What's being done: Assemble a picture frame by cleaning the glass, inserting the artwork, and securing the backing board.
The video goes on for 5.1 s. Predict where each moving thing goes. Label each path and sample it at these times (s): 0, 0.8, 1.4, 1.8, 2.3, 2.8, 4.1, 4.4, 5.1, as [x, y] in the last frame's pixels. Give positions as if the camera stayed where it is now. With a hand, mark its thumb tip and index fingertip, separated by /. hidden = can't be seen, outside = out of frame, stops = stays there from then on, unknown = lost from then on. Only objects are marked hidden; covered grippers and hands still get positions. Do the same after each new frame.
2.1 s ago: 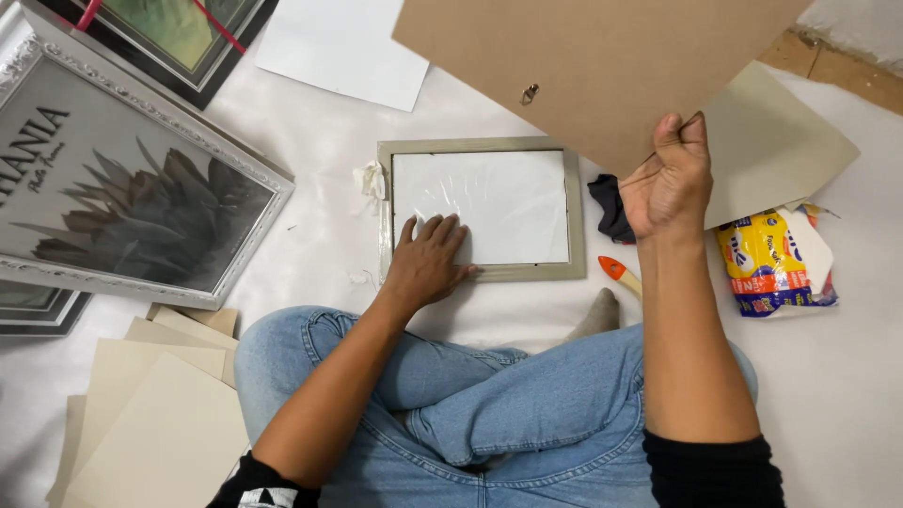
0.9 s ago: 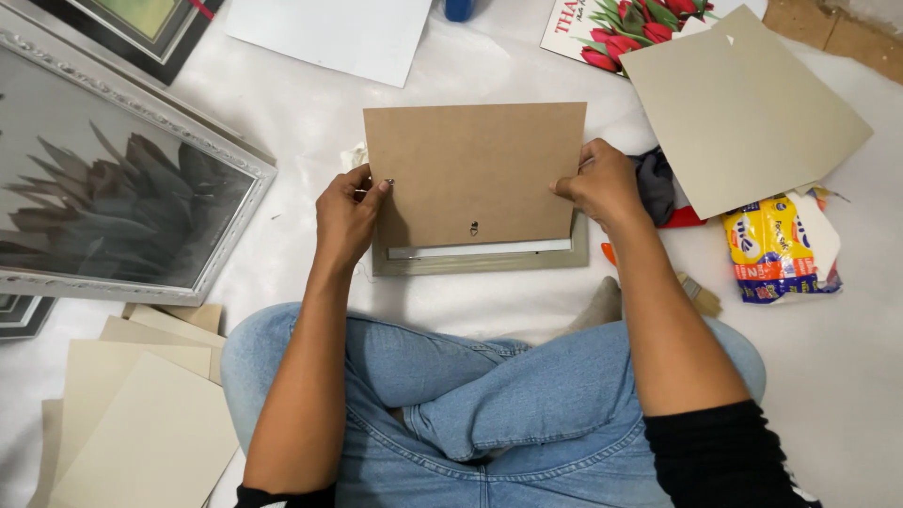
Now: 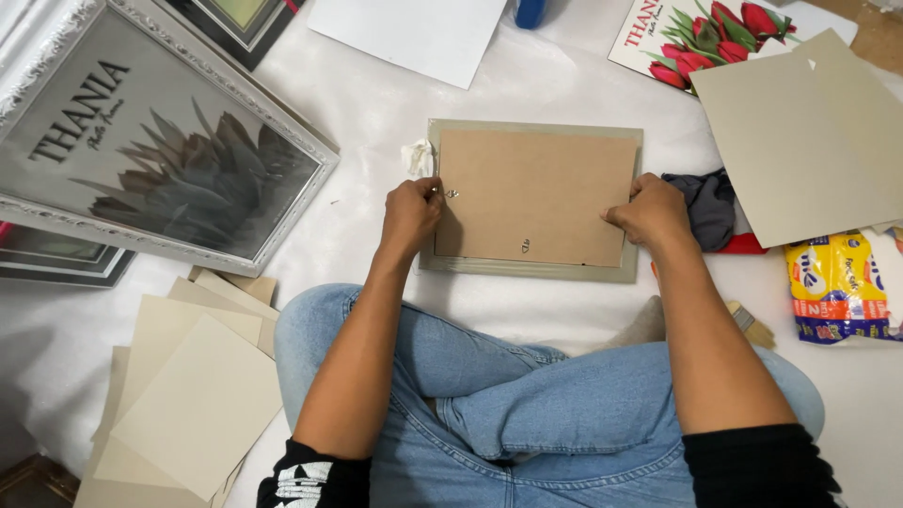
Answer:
brown backing board: [533, 198] [537, 197] [534, 198] [534, 195] [554, 182] [469, 111] [595, 218] [677, 126] outside
left hand: [437, 199]/[437, 184] [443, 210]/[438, 188] [449, 213]/[432, 176] [447, 213]/[430, 169] [462, 180]/[428, 170] [364, 140]/[378, 151] [506, 179]/[509, 198] [520, 203]/[534, 194] [580, 184]/[569, 170]
right hand: [614, 220]/[629, 201] [614, 224]/[635, 216] [613, 234]/[634, 226] [585, 211]/[632, 200] [651, 171]/[649, 169] [632, 198]/[654, 194] [596, 162]/[632, 151] [788, 75]/[782, 148] outside/[899, 127]

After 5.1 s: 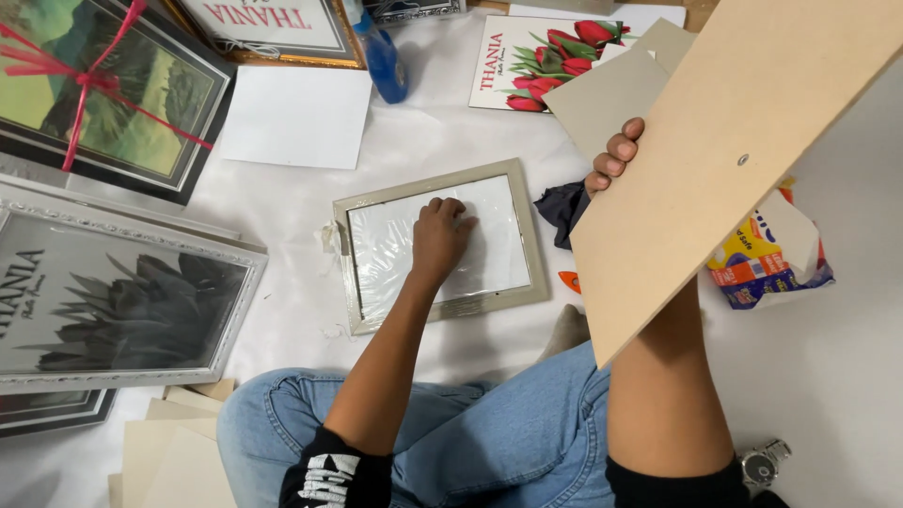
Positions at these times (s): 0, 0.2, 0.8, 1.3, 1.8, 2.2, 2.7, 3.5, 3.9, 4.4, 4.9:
brown backing board: [734, 162] [743, 171] [476, 157] [414, 245] [396, 252] [406, 252] [411, 252] [414, 250] [411, 250] [407, 237] [409, 235]
left hand: [475, 223]/[462, 212] [465, 202]/[458, 206] [318, 210]/[329, 203] [334, 271]/[321, 274] [337, 265]/[334, 271] [330, 268]/[331, 274] [335, 268]/[334, 271] [350, 258]/[337, 266] [347, 255]/[332, 262] [361, 229]/[329, 201] [360, 217]/[347, 199]
right hand: [675, 129]/[645, 127] [675, 125]/[651, 122] [540, 113]/[567, 145] [408, 203]/[447, 193] [395, 221]/[426, 203] [424, 247]/[426, 190] [429, 246]/[430, 197] [496, 221]/[514, 193] [455, 231]/[465, 184] [449, 181]/[443, 174] [442, 170]/[445, 158]

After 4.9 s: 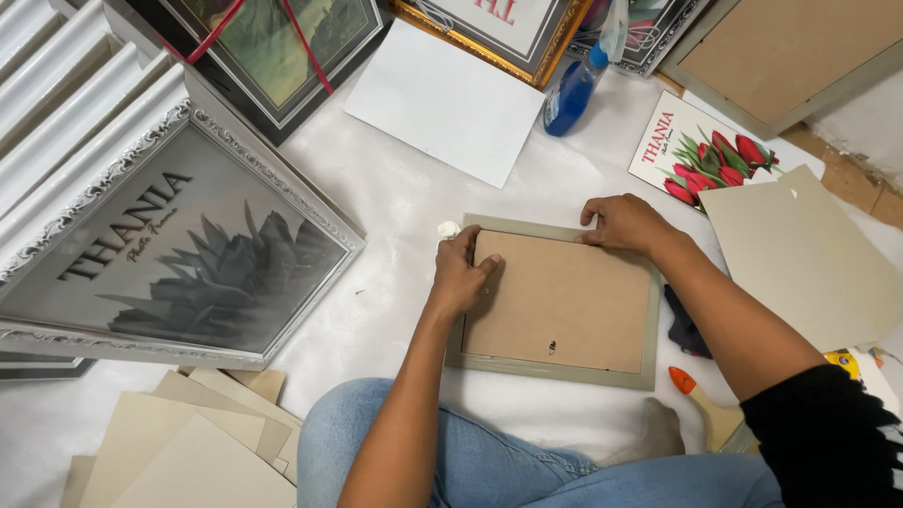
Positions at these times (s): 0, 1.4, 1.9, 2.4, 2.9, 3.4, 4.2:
left hand: [499, 259]/[478, 231] [501, 260]/[482, 230] [497, 263]/[478, 228] [496, 272]/[481, 228] [487, 262]/[478, 258] [473, 305]/[471, 290] [480, 313]/[477, 293]
right hand: [586, 240]/[587, 228] [523, 232]/[537, 227] [537, 221]/[544, 219] [523, 289]/[533, 246] [669, 326]/[658, 299] [659, 338]/[652, 301] [635, 315]/[628, 293]

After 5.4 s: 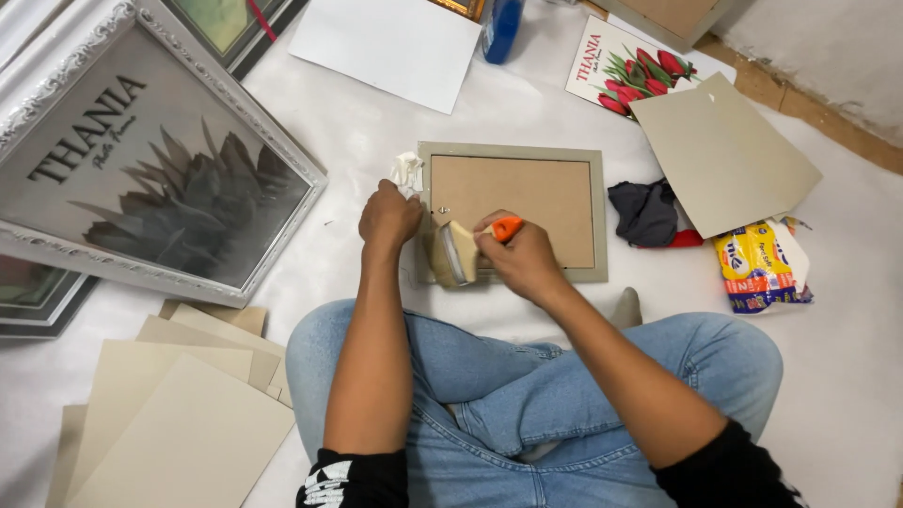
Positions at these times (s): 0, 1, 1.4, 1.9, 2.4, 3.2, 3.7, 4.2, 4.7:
paintbrush with orange-tipped handle: [466, 247] [469, 257] [447, 167] [612, 142] [586, 203] [585, 250] [519, 165] [617, 146] [571, 244]
left hand: [415, 200]/[395, 196] [411, 202]/[405, 202] [411, 190]/[410, 196] [434, 194]/[428, 183] [435, 193]/[429, 184] [426, 180]/[424, 176] [421, 184]/[420, 176] [424, 189]/[421, 177] [422, 185]/[410, 177]
right hand: [491, 245]/[483, 232] [492, 240]/[481, 227] [469, 140]/[465, 136] [623, 135]/[616, 129] [601, 210]/[594, 201] [595, 248]/[590, 240] [524, 163]/[523, 160] [622, 145]/[620, 140] [600, 229]/[592, 217]

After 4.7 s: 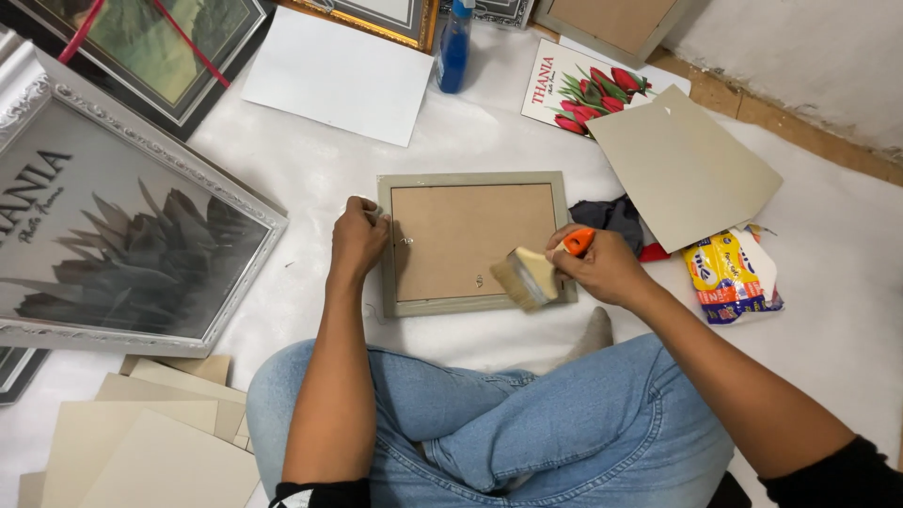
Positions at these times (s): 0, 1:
paintbrush with orange-tipped handle: [536, 270] [671, 271]
left hand: [384, 218]/[373, 211] [395, 249]/[382, 249]
right hand: [564, 251]/[556, 239] [600, 248]/[606, 225]

